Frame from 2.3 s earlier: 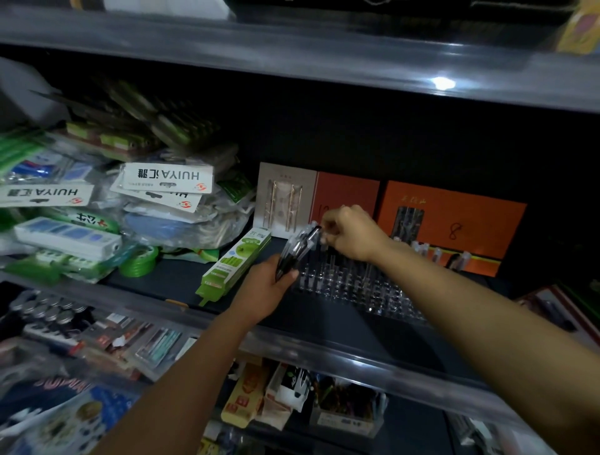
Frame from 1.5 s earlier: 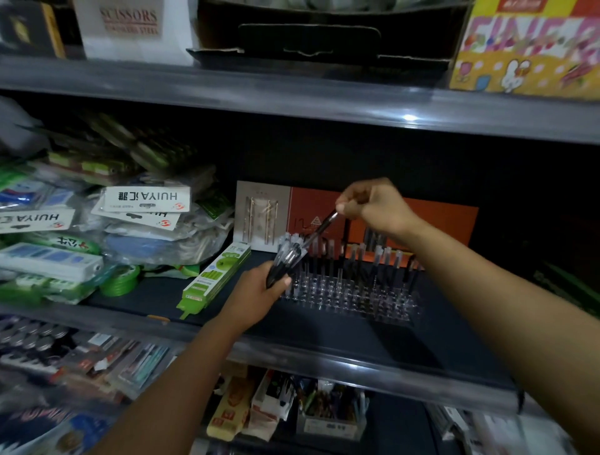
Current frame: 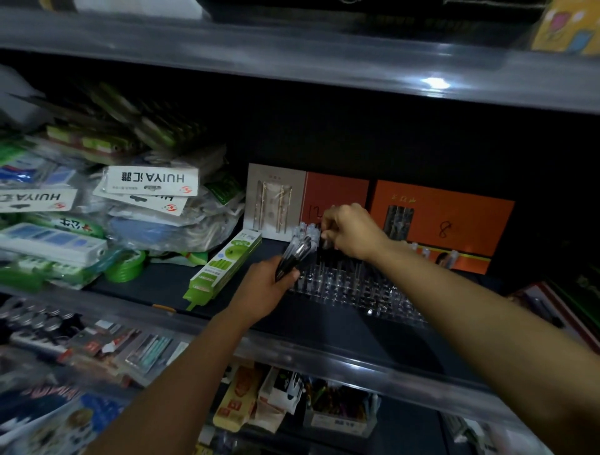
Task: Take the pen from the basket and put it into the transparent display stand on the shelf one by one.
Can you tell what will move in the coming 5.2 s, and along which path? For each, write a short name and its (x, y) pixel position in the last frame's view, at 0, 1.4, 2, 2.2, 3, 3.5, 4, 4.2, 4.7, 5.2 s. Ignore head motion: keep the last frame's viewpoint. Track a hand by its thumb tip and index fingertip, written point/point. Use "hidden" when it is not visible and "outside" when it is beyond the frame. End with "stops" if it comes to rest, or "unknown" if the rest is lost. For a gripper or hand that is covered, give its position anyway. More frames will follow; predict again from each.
bunch of black pens: (292, 256) (295, 257) (288, 257) (287, 258) (290, 260) (305, 261) (315, 261) (314, 260) (305, 262) (301, 261)
black pen with clear cap: hidden (350, 233) (323, 246) (322, 251) (321, 255) hidden hidden hidden hidden hidden
black pen with clear cap: hidden hidden hidden hidden hidden (313, 249) (331, 246) (346, 228) (348, 245) (339, 251)
left hand: (296, 271)/(294, 274) (305, 271)/(298, 282) (297, 271)/(293, 279) (297, 271)/(292, 279) (299, 272)/(294, 280) (313, 273)/(305, 283) (326, 272)/(319, 281) (319, 274)/(309, 283) (310, 274)/(300, 285) (306, 272)/(299, 282)
right hand: (329, 233)/(327, 236) (357, 208)/(355, 203) (331, 228)/(328, 223) (331, 236)/(327, 232) (326, 241)/(322, 240) (326, 240)/(321, 241) (347, 226)/(348, 224) (365, 203)/(365, 199) (364, 214)/(360, 213) (345, 229)/(343, 230)

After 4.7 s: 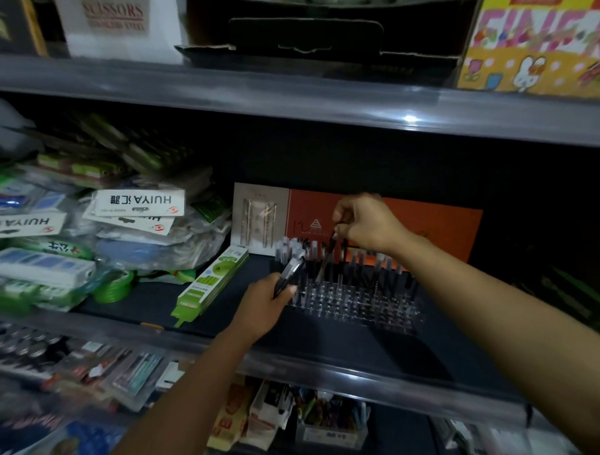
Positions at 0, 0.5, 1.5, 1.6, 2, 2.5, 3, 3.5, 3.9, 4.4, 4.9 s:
bunch of black pens: (288, 275) (284, 274) (295, 274) (297, 274) (291, 276) (283, 278) (283, 275) (282, 278) (300, 276) (306, 275) (298, 272)
black pen with clear cap: hidden hidden (302, 265) (304, 264) (319, 248) (324, 260) (314, 264) (313, 266) hidden hidden hidden
black pen with clear cap: hidden hidden hidden hidden hidden hidden hidden hidden (307, 267) (340, 254) (334, 257)
left hand: (293, 285)/(283, 297) (289, 284)/(282, 294) (305, 282)/(294, 294) (307, 280)/(296, 293) (299, 287)/(288, 300) (291, 283)/(280, 298) (290, 282)/(280, 296) (289, 280)/(283, 294) (309, 279)/(311, 293) (313, 279)/(317, 293) (306, 275)/(303, 290)
right hand: (340, 227)/(337, 226) (325, 242)/(322, 243) (309, 256)/(311, 251) (312, 255)/(313, 251) (337, 227)/(336, 224) (338, 231)/(333, 231) (322, 245)/(317, 247) (316, 251)/(314, 254) (318, 252)/(315, 246) (365, 218)/(361, 221) (341, 225)/(341, 229)

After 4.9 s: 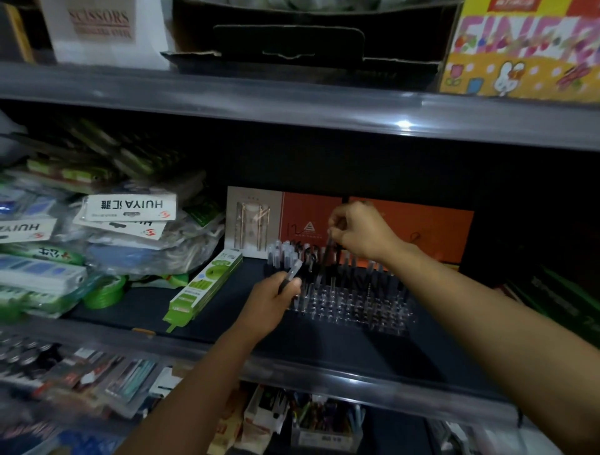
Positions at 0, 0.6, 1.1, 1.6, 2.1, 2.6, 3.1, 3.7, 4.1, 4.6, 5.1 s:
black pen with clear cap: hidden hidden hidden (307, 273) (321, 262) (322, 268) (319, 270) (320, 271) hidden hidden hidden
left hand: (298, 278)/(295, 293) (292, 278)/(295, 292) (293, 280)/(295, 293) (309, 280)/(316, 290) (287, 290)/(291, 295) (289, 302)/(291, 306) (285, 304)/(287, 309) (280, 305)/(283, 310) (255, 323)/(257, 323) outside outside
right hand: (332, 227)/(332, 232) (318, 248)/(324, 248) (322, 256)/(324, 258) (314, 261)/(312, 261) (340, 228)/(339, 232) (329, 247)/(328, 253) (327, 251)/(323, 255) (327, 262)/(318, 250) (293, 322)/(294, 329) outside outside

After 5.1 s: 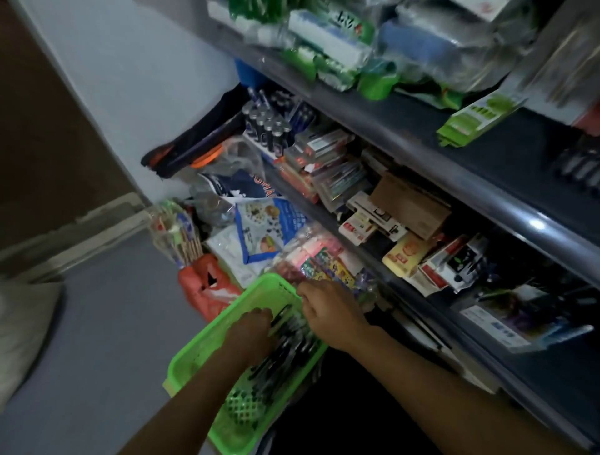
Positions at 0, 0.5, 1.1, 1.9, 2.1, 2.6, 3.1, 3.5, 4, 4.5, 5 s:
bunch of black pens: hidden (285, 341) (287, 341) (274, 286) (299, 261) (548, 188) outside outside outside outside outside
black pen with clear cap: hidden hidden hidden hidden hidden (593, 191) outside outside outside outside outside
left hand: (279, 336)/(269, 316) (281, 365)/(264, 332) (288, 348)/(270, 338) (274, 305)/(275, 294) (303, 279)/(304, 273) (558, 217)/(561, 203) outside outside outside outside outside
right hand: (304, 294)/(301, 290) (295, 306)/(297, 308) (297, 310)/(299, 313) (311, 286)/(310, 291) (346, 252)/(347, 260) outside outside outside outside outside outside

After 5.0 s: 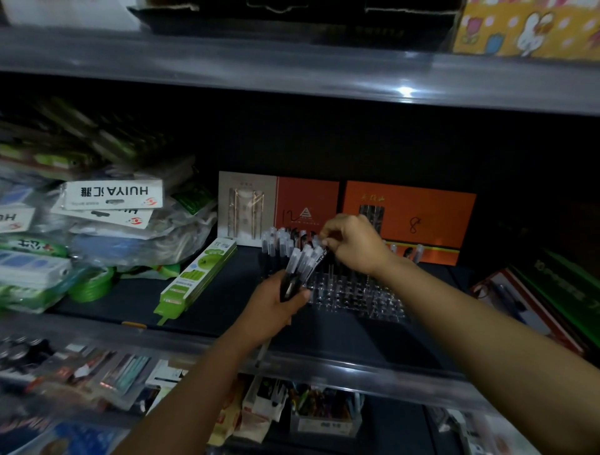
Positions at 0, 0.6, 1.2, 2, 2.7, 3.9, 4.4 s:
black pen with clear cap: hidden (327, 262) (344, 245) (331, 252) (333, 248) (325, 263) hidden
right hand: (328, 240)/(321, 243) (341, 249)/(338, 249) (366, 206)/(367, 211) (334, 220)/(334, 222) (334, 219)/(334, 221) (326, 241)/(325, 243) (328, 242)/(321, 248)

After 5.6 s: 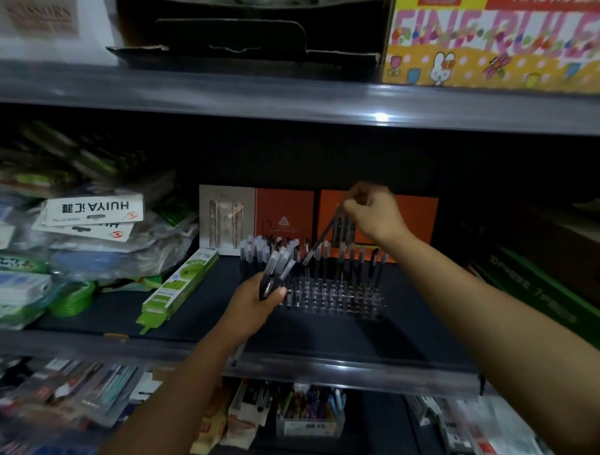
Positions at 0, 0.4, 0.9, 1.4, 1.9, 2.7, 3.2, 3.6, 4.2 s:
bunch of black pens: (275, 272) (280, 270) (282, 269) (280, 270) (280, 270) (296, 267) (275, 267) stops
black pen with clear cap: (322, 235) (317, 251) (313, 257) (305, 262) (309, 260) hidden hidden hidden hidden
black pen with clear cap: hidden hidden hidden hidden hidden (315, 254) (325, 248) (311, 254) (308, 266)
left hand: (284, 287)/(280, 293) (291, 285)/(285, 291) (291, 284)/(284, 291) (291, 284)/(285, 289) (291, 284)/(284, 290) (310, 280)/(304, 292) (285, 279)/(278, 295) stops
right hand: (345, 200)/(344, 204) (321, 223)/(324, 230) (313, 237)/(314, 241) (305, 242)/(307, 246) (312, 242)/(311, 245) (325, 237)/(333, 239) (332, 218)/(332, 215) (314, 233)/(313, 228) (309, 249)/(308, 250)

